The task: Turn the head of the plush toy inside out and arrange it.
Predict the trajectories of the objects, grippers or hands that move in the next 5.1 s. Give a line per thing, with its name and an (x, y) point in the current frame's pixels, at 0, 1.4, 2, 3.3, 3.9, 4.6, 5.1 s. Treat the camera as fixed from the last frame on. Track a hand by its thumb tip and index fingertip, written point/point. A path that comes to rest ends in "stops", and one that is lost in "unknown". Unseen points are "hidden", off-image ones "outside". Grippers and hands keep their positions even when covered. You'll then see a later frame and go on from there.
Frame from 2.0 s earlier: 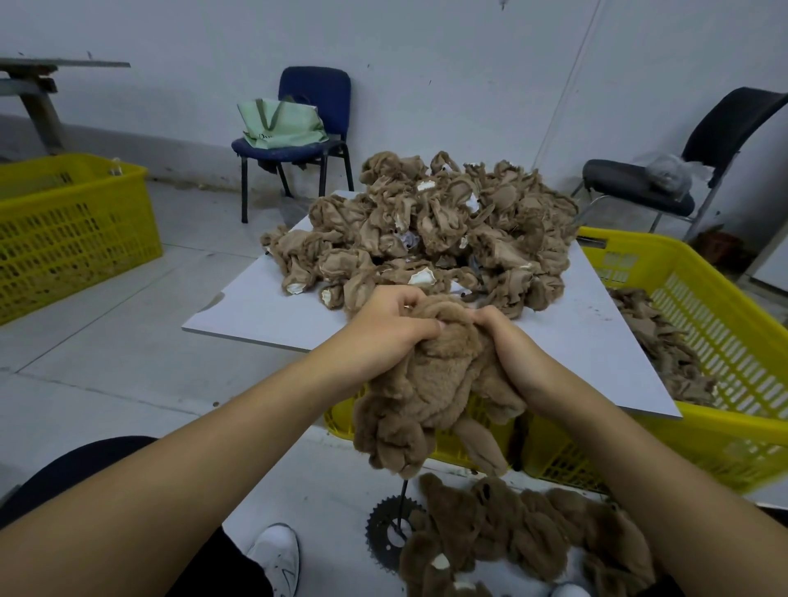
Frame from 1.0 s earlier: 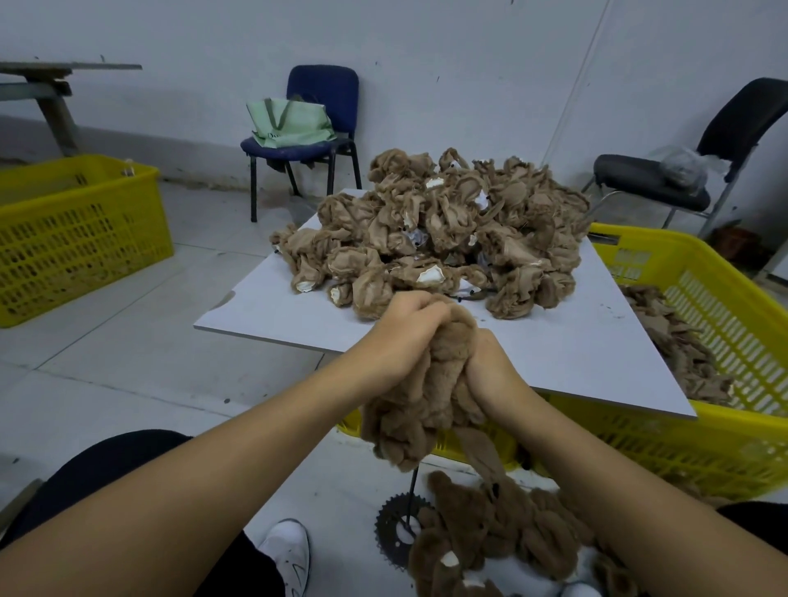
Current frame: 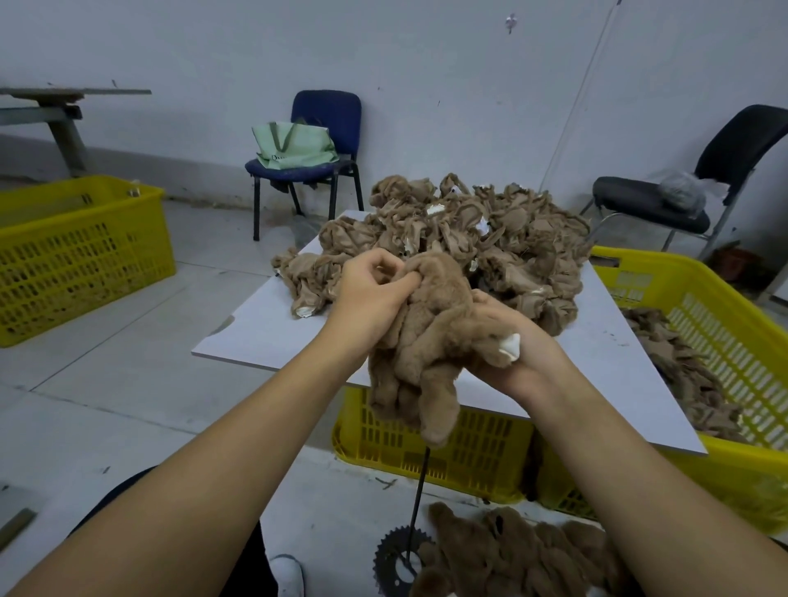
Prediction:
brown plush toy skin: (433, 341) (456, 330) (462, 326) (449, 356) (515, 355) (434, 352) (431, 330)
left hand: (417, 272)/(410, 279) (463, 292)/(457, 280) (440, 319)/(445, 308) (432, 349)/(441, 337) (476, 445)/(506, 352) (452, 291)/(428, 292) (435, 316)/(442, 267)
right hand: (452, 307)/(451, 293) (469, 295)/(437, 299) (467, 326)/(474, 320) (482, 339)/(469, 309) (521, 305)/(505, 288) (449, 332)/(446, 323) (441, 320)/(434, 298)

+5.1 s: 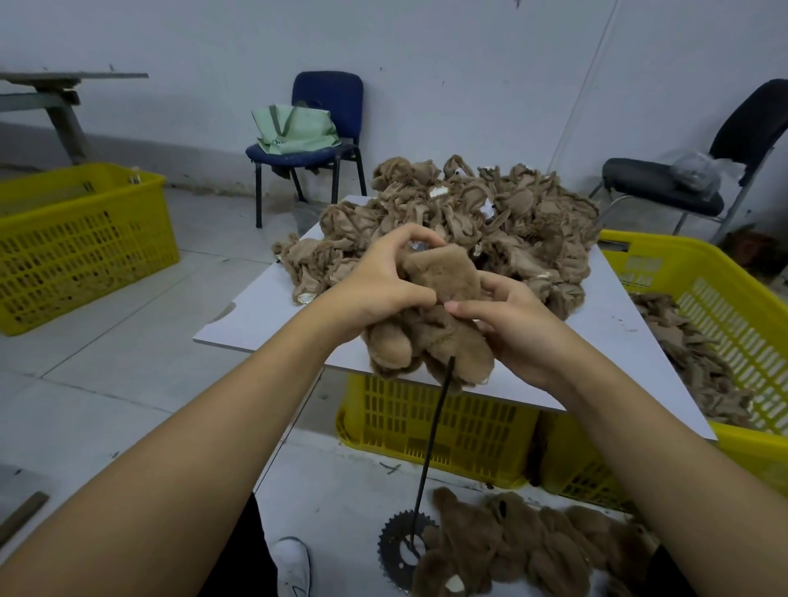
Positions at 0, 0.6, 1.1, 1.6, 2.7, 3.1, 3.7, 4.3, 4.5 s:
brown plush toy skin: (433, 315) (416, 292) (422, 332) (428, 345) (436, 382) (449, 393) (447, 391) (451, 382) (446, 384)
left hand: (437, 300)/(445, 249) (421, 272)/(422, 261) (414, 311)/(411, 296) (433, 345)/(431, 315) (430, 372)/(454, 347) (420, 419)/(477, 378) (467, 371)/(441, 375) (477, 377)/(454, 367) (472, 387)/(458, 362)
right hand: (444, 305)/(437, 282) (444, 309)/(428, 288) (453, 322)/(445, 320) (469, 355)/(466, 355) (458, 404)/(463, 407) (459, 412)/(467, 421) (460, 332)/(436, 364) (456, 347)/(427, 357) (454, 338)/(426, 351)

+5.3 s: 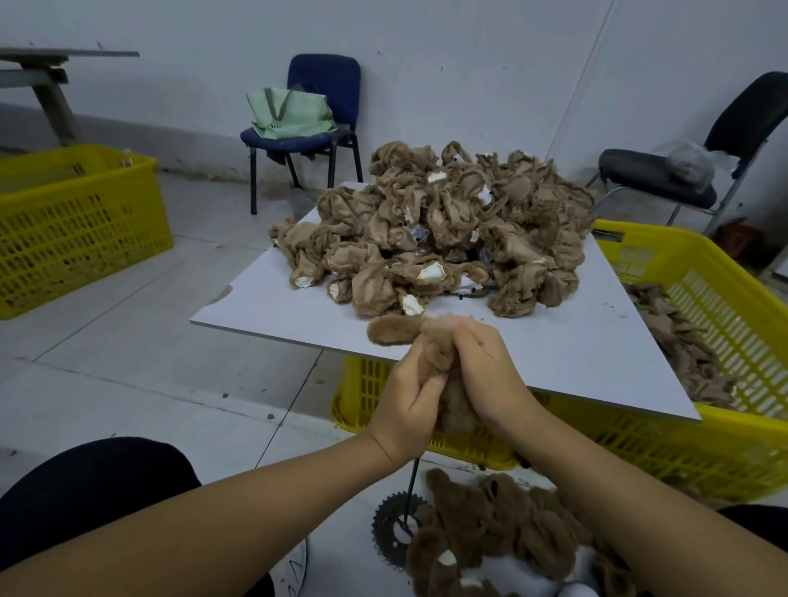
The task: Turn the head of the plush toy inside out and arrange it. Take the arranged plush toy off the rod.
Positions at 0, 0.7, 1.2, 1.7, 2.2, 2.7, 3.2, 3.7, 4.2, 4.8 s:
brown plush toy skin: (441, 367) (442, 375) (449, 370) (451, 374) (443, 391) (441, 380) (449, 388) (431, 407) (434, 412) (411, 342)
left hand: (443, 357)/(460, 315) (453, 349)/(455, 368) (463, 321)/(447, 356) (466, 313)/(459, 335) (468, 332)/(448, 349) (466, 304)/(452, 328) (472, 322)/(443, 355) (451, 361)/(444, 379) (451, 364)/(445, 366) (492, 346)/(492, 354)
right hand: (447, 315)/(430, 352) (448, 326)/(432, 371) (452, 314)/(442, 358) (458, 326)/(450, 359) (454, 350)/(451, 366) (457, 319)/(455, 343) (456, 327)/(457, 363) (445, 385)/(444, 396) (436, 391)/(437, 402) (452, 292)/(431, 323)

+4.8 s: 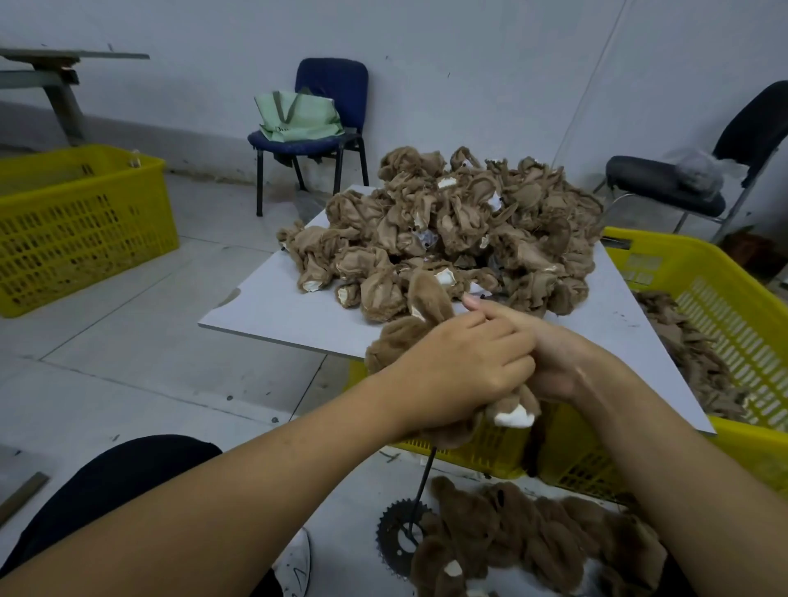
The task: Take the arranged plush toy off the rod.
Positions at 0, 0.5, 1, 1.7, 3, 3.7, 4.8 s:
brown plush toy skin: (425, 351) (451, 341) (451, 309) (441, 266) (457, 520) stops
brown plush toy skin: (445, 278) hidden hidden hidden (443, 284) (466, 234) (473, 283)
left hand: (508, 357)/(507, 365) (434, 238)/(402, 213) (414, 275)/(424, 269) (415, 256)/(422, 226) (422, 306)/(424, 300) (434, 234)/(444, 235) (452, 340)/(441, 304)
right hand: (470, 303)/(446, 333) (457, 318)/(435, 287) (487, 268)/(451, 271) (476, 287)/(482, 262) (435, 329)/(440, 323) (516, 248)/(481, 276) (471, 347)/(462, 314)

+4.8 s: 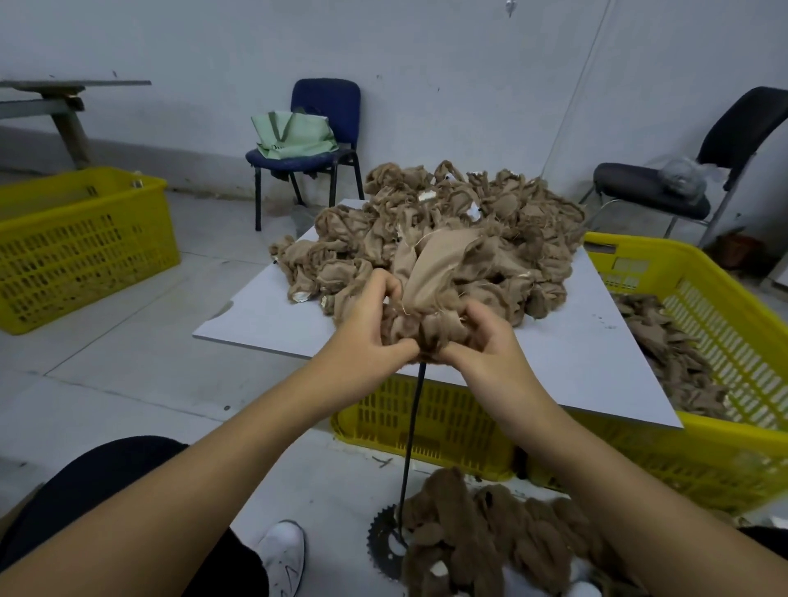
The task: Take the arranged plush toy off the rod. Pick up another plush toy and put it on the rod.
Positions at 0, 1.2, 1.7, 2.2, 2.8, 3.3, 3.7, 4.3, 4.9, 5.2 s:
brown plush toy skin: (433, 289) (410, 306) (412, 308) (416, 312) (413, 294) (421, 304) (412, 290) (413, 291) (414, 303) (413, 310)
left hand: (414, 341)/(402, 309) (423, 366)/(424, 312) (421, 357)/(406, 319) (420, 358)/(411, 322) (408, 354)/(417, 356) (428, 335)/(419, 290) (390, 299)/(393, 265) (411, 324)/(399, 295) (414, 340)/(426, 305) (419, 336)/(416, 322)
right hand: (433, 348)/(423, 318) (441, 316)/(409, 308) (453, 311)/(413, 310) (448, 331)/(415, 332) (451, 293)/(411, 318) (434, 292)/(412, 299) (423, 292)/(402, 294) (409, 304)/(416, 312) (424, 311)/(419, 330) (433, 313)/(424, 330)

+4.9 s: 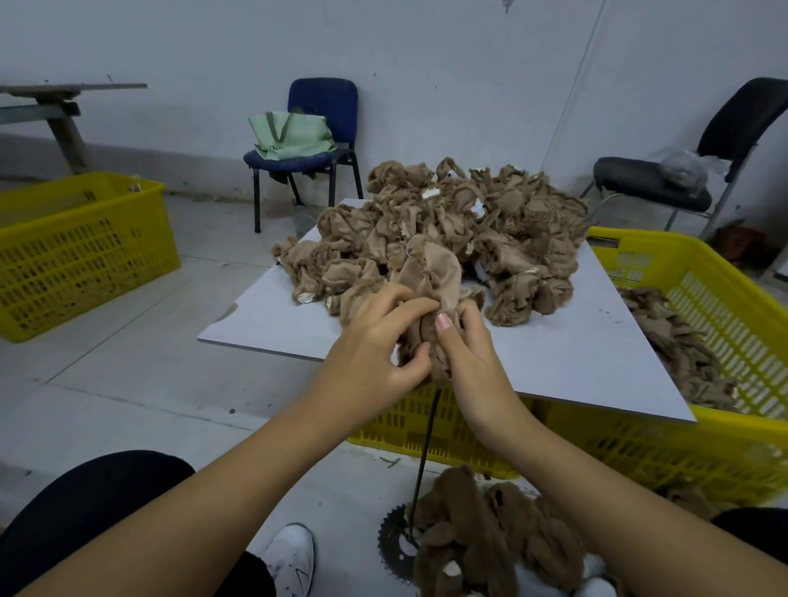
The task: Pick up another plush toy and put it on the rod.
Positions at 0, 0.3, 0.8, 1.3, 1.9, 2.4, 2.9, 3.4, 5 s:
brown plush toy skin: (426, 302) (425, 308) (427, 305) (425, 298) (431, 284) (427, 297) (437, 292) (437, 324) (444, 384)
left hand: (427, 339)/(438, 304) (432, 335)/(429, 321) (451, 349)/(444, 321) (432, 313)/(428, 305) (421, 290)/(414, 282) (410, 271)/(397, 282) (421, 312)/(425, 292) (429, 365)/(448, 348) (444, 407)/(438, 364)
right hand: (437, 309)/(432, 329) (447, 311)/(437, 329) (448, 317)/(437, 326) (440, 302)/(430, 308) (444, 292)/(439, 287) (439, 304)/(442, 288) (465, 287)/(444, 294) (444, 338)/(443, 312) (421, 386)/(416, 354)

